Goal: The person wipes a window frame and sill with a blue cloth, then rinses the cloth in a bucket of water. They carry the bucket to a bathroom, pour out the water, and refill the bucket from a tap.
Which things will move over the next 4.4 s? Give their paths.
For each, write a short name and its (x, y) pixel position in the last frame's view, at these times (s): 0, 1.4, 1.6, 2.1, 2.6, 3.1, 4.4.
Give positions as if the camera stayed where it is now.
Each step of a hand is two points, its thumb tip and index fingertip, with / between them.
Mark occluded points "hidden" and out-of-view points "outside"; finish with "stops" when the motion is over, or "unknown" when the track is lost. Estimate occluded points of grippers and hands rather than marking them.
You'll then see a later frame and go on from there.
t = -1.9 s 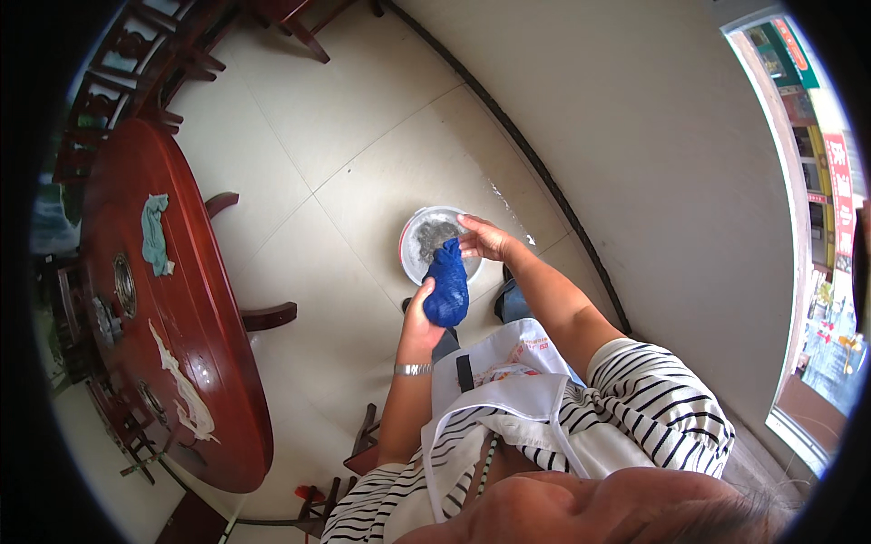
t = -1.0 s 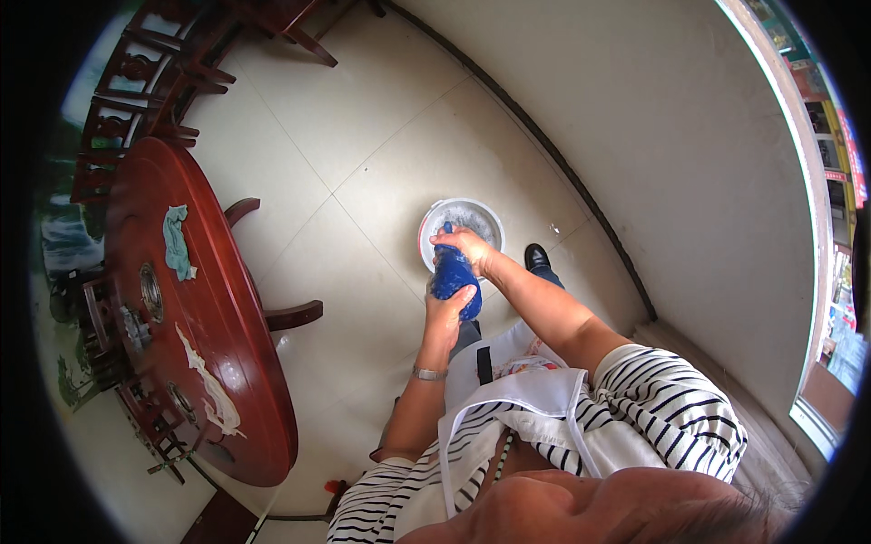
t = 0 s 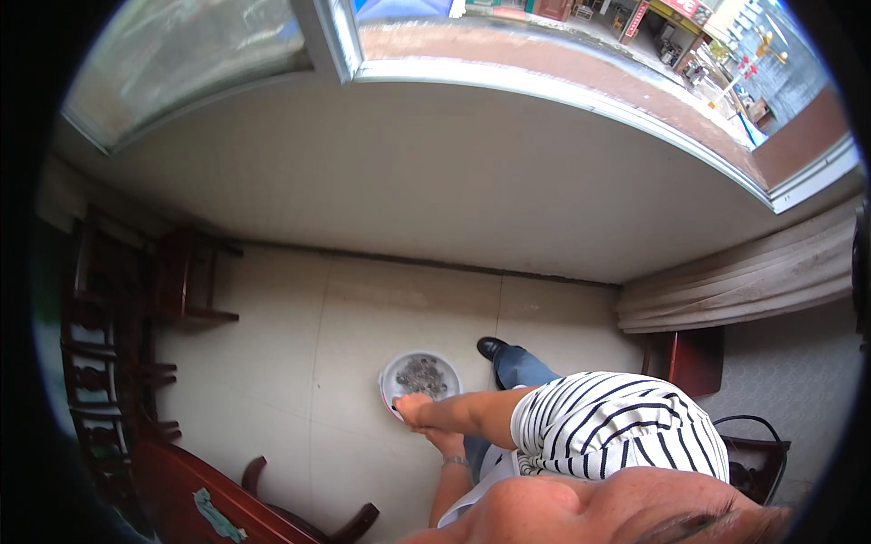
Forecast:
blue cloth: hidden (315, 443) (333, 452) (355, 353) (371, 311) (404, 328) (410, 437)
left hand: (449, 412)/(422, 410) (293, 433)/(301, 431) (299, 410)/(305, 410) (338, 329)/(336, 336) (383, 269)/(374, 279) (421, 343)/(405, 348) (380, 474)/(387, 458)
right hand: (408, 414)/(403, 409) (310, 400)/(321, 397) (329, 449)/(330, 444) (348, 318)/(353, 337) (415, 262)/(427, 272) (391, 297)/(401, 306) (394, 409)/(394, 399)

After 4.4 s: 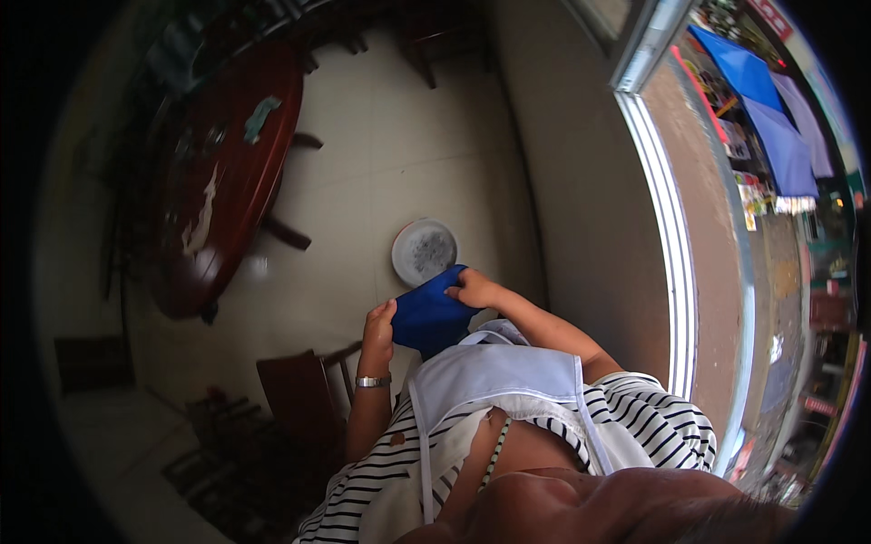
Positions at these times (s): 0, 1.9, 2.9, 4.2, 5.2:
blue cloth: (430, 313) (376, 393) (317, 406) (172, 389) (175, 362)
white plastic bucket: (425, 253) (410, 258) (301, 311) (171, 349) (167, 344)
left hand: (394, 299)/(408, 300) (385, 415)/(381, 413) (322, 418)/(323, 419) (169, 405)/(171, 406) (171, 358)/(172, 356)
right hand: (449, 294)/(455, 290) (418, 246)/(415, 250) (310, 316)/(316, 310) (175, 350)/(177, 348) (164, 363)/(173, 362)

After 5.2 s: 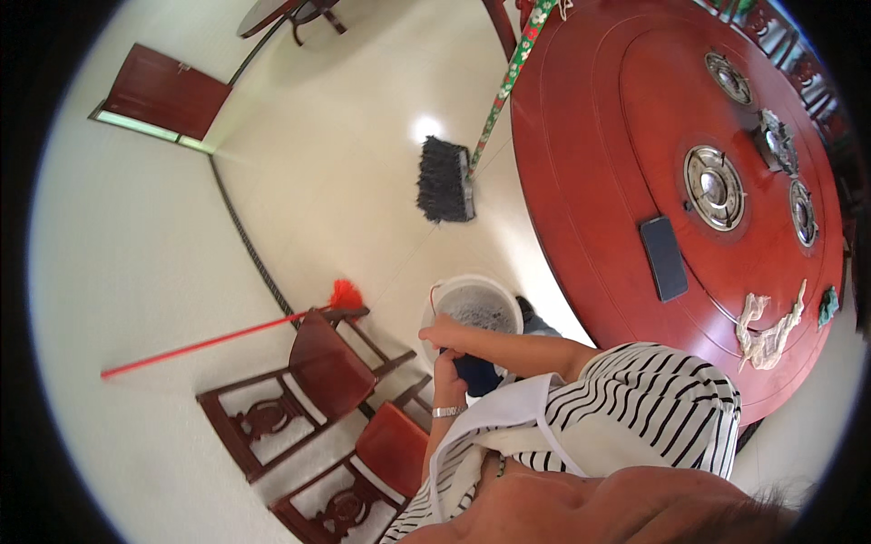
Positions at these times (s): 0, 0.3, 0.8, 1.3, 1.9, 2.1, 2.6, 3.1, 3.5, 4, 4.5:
blue cloth: (475, 373) (450, 341) (423, 312) (408, 294) (442, 304) (442, 295) (398, 217) (360, 153) (336, 132) (312, 112) (293, 123)
white plastic bucket: (472, 320) (448, 296) (441, 282) (435, 283) (488, 298) (483, 288) (428, 210) (376, 154) (344, 140) (325, 106) (309, 124)
red wooden chair: (549, 507) (549, 507) (549, 507) (577, 479) (576, 477) (561, 468) (513, 434) (426, 372) (358, 314) (345, 284) (351, 277)
left hand: (457, 350)/(457, 342) (433, 319)/(434, 312) (420, 289)/(422, 289) (408, 291)/(412, 282) (452, 287)/(453, 283) (454, 277)/(455, 275) (411, 193)/(411, 195) (361, 139)/(364, 140) (328, 116)/(334, 113) (310, 103)/(315, 99) (293, 110)/(295, 109)
right hand: (419, 337)/(433, 338) (438, 292)/(440, 284) (569, 413)/(566, 411) (534, 500)/(529, 516) (525, 540)/(525, 539) (511, 511)/(511, 516) (465, 428)/(460, 441) (354, 345)/(353, 361) (294, 286)/(291, 295) (272, 268)/(270, 278) (271, 279)/(274, 290)

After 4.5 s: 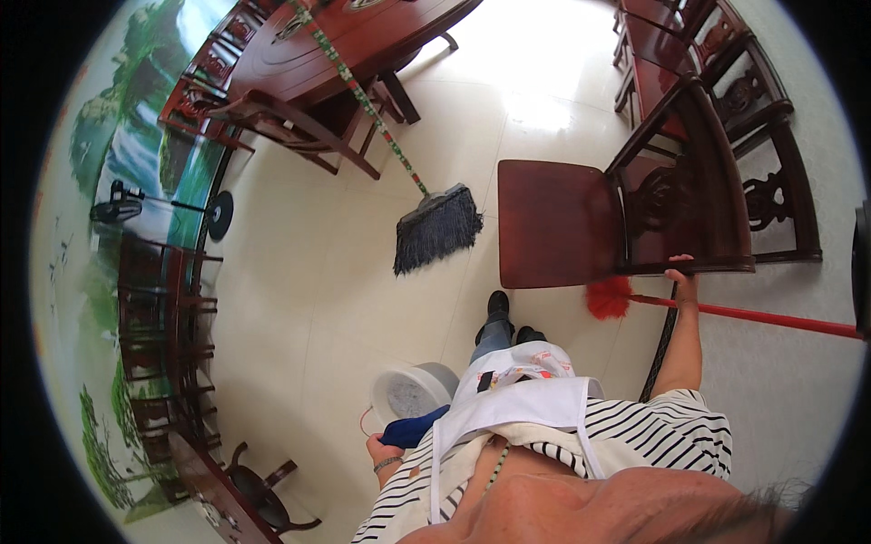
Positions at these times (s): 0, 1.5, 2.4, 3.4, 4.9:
blue cloth: (412, 428) (478, 500) outside outside outside
white plastic bucket: (410, 396) (468, 502) outside outside outside
left hand: (389, 431)/(387, 433) (476, 510)/(479, 510) outside outside outside
right hand: (670, 271)/(678, 255) (362, 316)/(364, 316) outside outside outside

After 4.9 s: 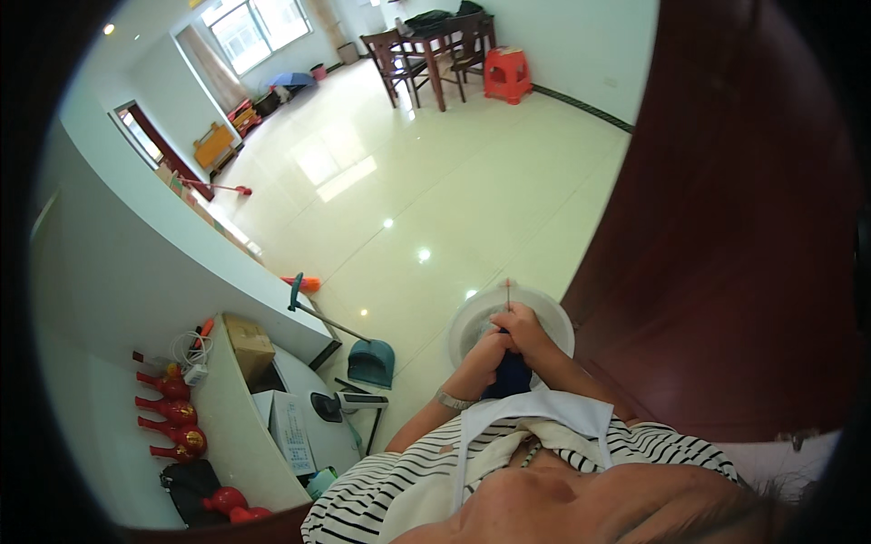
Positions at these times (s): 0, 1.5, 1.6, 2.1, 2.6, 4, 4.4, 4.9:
blue cloth: (509, 374) (525, 144) (550, 155) (662, 158) (745, 202) (852, 276) (858, 277) (851, 240)
white plastic bucket: (510, 330) (544, 145) (569, 156) (682, 163) (763, 234) (846, 333) (857, 322) (856, 292)
left hand: (518, 344)/(525, 334) (545, 146)/(553, 149) (568, 157)/(576, 160) (672, 160)/(678, 170) (753, 203)/(754, 209) (853, 277)/(853, 279) (857, 268)/(858, 269) (851, 237)/(851, 236)
right hand: (494, 318)/(493, 318) (541, 124)/(537, 131) (564, 139)/(560, 145) (688, 165)/(685, 168) (770, 239)/(769, 238) (851, 343)/(852, 343) unknown

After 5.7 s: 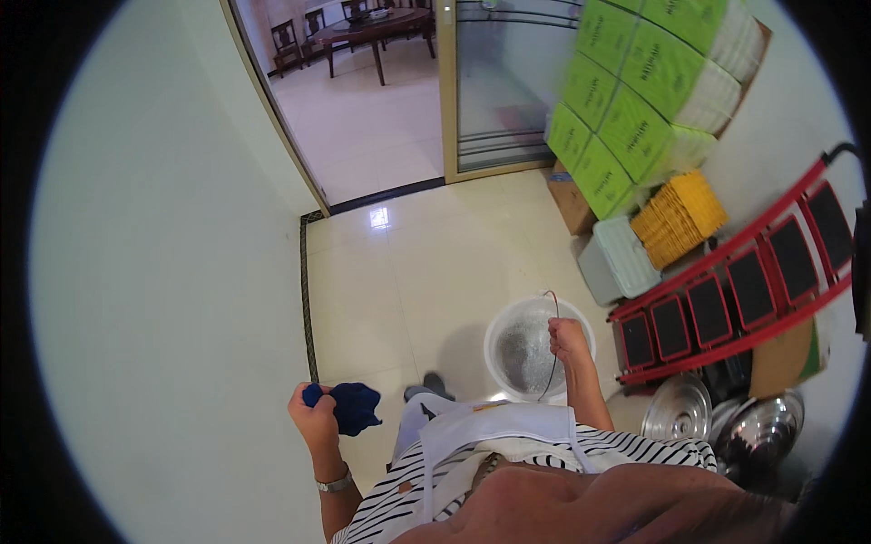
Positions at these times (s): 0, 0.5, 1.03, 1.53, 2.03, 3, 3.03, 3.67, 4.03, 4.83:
blue cloth: (348, 405) (373, 182) (341, 110) (336, 71) (298, 70) (214, 113) (210, 115) (173, 135) (151, 160) (115, 201)
white plastic bucket: (536, 348) (441, 168) (398, 99) (390, 67) (354, 65) (255, 89) (251, 91) (191, 120) (172, 140) (133, 181)
left hand: (328, 400)/(327, 394) (351, 181)/(352, 176) (332, 109)/(331, 109) (326, 73)/(326, 73) (291, 69)/(291, 70) (210, 114)/(209, 115) (207, 116)/(206, 117) (167, 140)/(166, 140) (148, 162)/(148, 163) (113, 203)/(112, 204)
right hand: (549, 319)/(555, 328) (452, 152)/(455, 153) (404, 91)/(405, 90) (394, 56)/(395, 55) (360, 56)/(362, 54) (259, 83)/(260, 81) (254, 85)/(255, 82) (192, 114)/(193, 112) (171, 134)/(172, 132) (133, 177)/(134, 176)

